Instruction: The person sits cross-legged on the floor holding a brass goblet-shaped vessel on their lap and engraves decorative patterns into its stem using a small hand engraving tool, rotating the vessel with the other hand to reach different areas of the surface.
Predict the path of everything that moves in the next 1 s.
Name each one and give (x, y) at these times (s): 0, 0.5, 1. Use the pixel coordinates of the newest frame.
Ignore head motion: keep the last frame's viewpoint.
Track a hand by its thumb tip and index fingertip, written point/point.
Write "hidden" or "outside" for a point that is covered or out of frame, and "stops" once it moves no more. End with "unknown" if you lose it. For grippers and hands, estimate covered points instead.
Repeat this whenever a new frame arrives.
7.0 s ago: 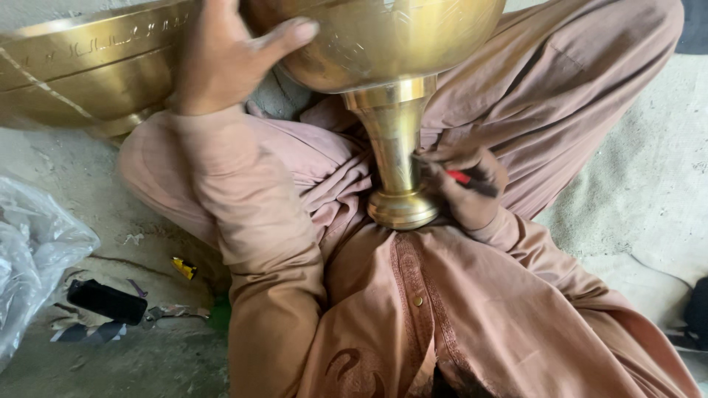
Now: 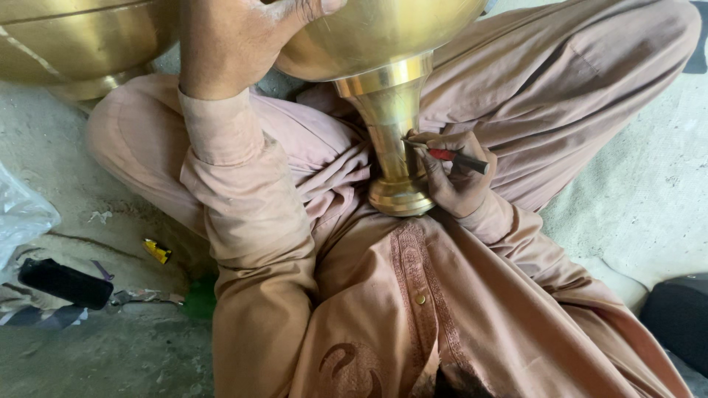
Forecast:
red-handled engraving tool: (445, 156) (443, 162) (438, 182)
right hand: (425, 152)/(433, 146) (423, 159)/(432, 150) (425, 173)/(426, 168)

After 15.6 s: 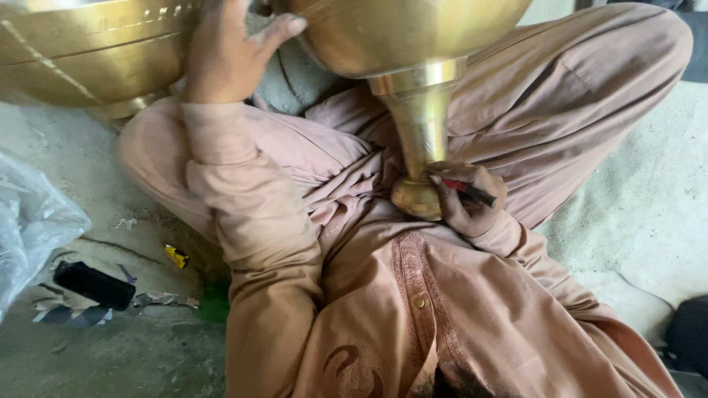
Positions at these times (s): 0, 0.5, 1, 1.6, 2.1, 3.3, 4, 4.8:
brass goblet-shaped vessel: (414, 62) (405, 64) (408, 53) (412, 39) (397, 7) (384, 20) stops
red-handled engraving tool: (458, 187) (479, 168) (482, 165) (485, 174) (476, 121) (459, 136) (447, 127) (437, 148)
left hand: (302, 19)/outside (319, 21)/outside unknown
right hand: (439, 177)/(448, 174) (456, 167)/(464, 163) (460, 162)/(473, 160) (463, 167)/(471, 167) (462, 121)/(453, 123) (436, 125)/(448, 121) (423, 112)/(438, 116) (414, 142)/(419, 138)

